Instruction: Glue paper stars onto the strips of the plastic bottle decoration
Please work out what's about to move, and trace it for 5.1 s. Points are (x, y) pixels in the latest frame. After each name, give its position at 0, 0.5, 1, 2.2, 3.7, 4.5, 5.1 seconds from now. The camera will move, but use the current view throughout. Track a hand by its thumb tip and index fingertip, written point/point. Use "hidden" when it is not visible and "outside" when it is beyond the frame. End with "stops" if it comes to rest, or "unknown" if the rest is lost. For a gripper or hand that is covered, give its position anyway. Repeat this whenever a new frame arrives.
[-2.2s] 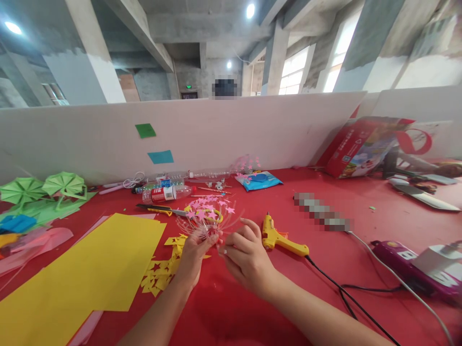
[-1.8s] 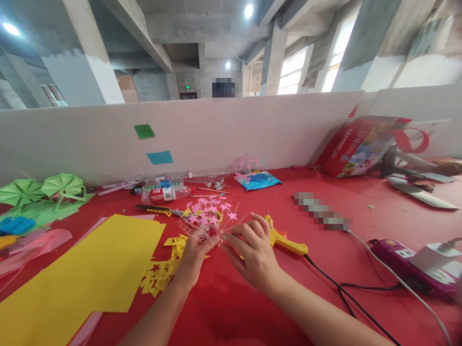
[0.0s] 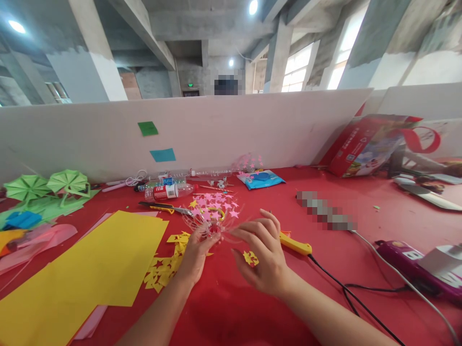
left hand: (221, 232)/(220, 224) (219, 231)/(219, 225) (224, 235)/(222, 227) (221, 234)/(220, 225) (221, 233)/(219, 226) (228, 239)/(227, 231) (227, 238)/(225, 227)
right hand: (237, 246)/(229, 237) (232, 245)/(222, 245) (236, 241)/(227, 243) (232, 247)/(224, 249) (235, 241)/(229, 236) (236, 241)/(231, 248) (230, 241)/(227, 240)

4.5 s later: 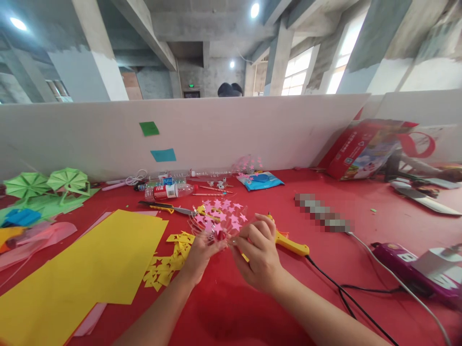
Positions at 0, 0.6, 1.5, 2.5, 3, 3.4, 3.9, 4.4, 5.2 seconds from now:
left hand: (228, 239)/(226, 231) (226, 238)/(225, 227) (224, 236)/(223, 226) (223, 235)/(221, 228) (221, 233)/(219, 226) (227, 238)/(223, 229) (227, 237)/(223, 230) stops
right hand: (236, 241)/(230, 248) (229, 240)/(227, 240) (229, 241)/(229, 241) (241, 241)/(235, 236) (235, 241)/(227, 243) (238, 241)/(230, 244) (235, 239)/(228, 241) (233, 243)/(227, 242) (233, 243)/(227, 247)

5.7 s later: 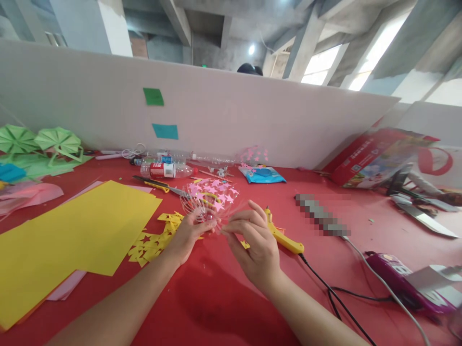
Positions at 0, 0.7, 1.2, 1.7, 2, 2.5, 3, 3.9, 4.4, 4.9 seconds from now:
right hand: (230, 228)/(224, 234) (229, 228)/(227, 223) (230, 224)/(226, 232) (227, 231)/(225, 219) (233, 229)/(225, 222) (235, 227)/(227, 224) (236, 230)/(229, 234) (232, 229)/(227, 229) (231, 227)/(226, 229) (233, 228)/(226, 233)

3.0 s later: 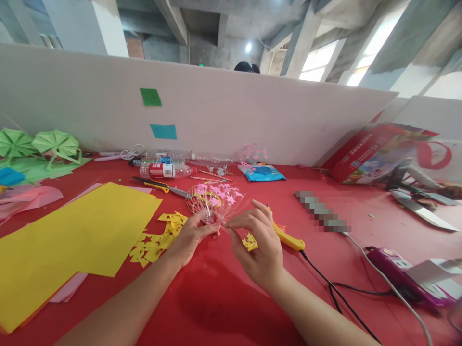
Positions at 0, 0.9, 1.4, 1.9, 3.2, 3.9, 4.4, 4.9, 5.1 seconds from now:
right hand: (236, 228)/(229, 233) (232, 228)/(228, 228) (231, 226)/(226, 228) (233, 226)/(226, 232) (235, 228)/(229, 231) (235, 234)/(228, 227) (228, 232)/(222, 236) (229, 231)/(223, 234) (229, 229)/(221, 228)

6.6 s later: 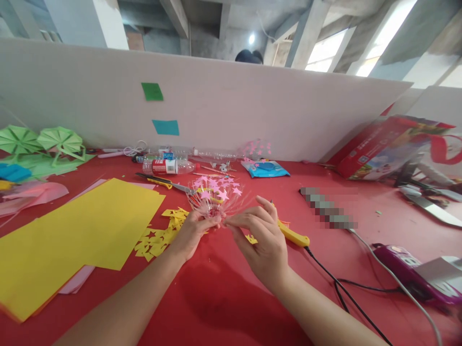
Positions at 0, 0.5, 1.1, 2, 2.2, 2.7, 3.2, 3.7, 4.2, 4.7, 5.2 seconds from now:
right hand: (235, 222)/(226, 228) (237, 222)/(230, 226) (237, 222)/(235, 217) (237, 223)/(231, 228) (237, 227)/(232, 225) (240, 217)/(236, 214) (239, 221)/(230, 216) (237, 224)/(229, 221) (235, 226)/(221, 224) (236, 223)/(226, 227) (238, 222)/(231, 225)

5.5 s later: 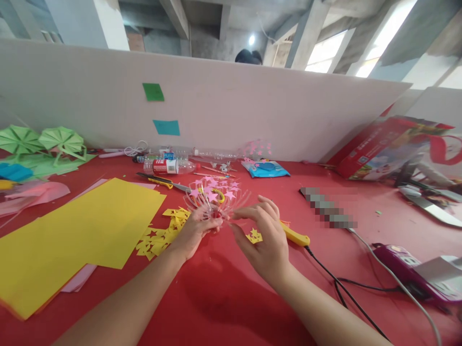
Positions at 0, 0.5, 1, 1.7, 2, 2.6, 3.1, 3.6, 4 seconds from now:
right hand: (236, 222)/(233, 219) (235, 220)/(230, 226) (234, 219)/(230, 216) (257, 221)/(248, 218) (230, 229)/(224, 222) (230, 228)/(228, 227) (232, 231)/(224, 237) (231, 231)/(223, 231) (238, 230)/(236, 229)

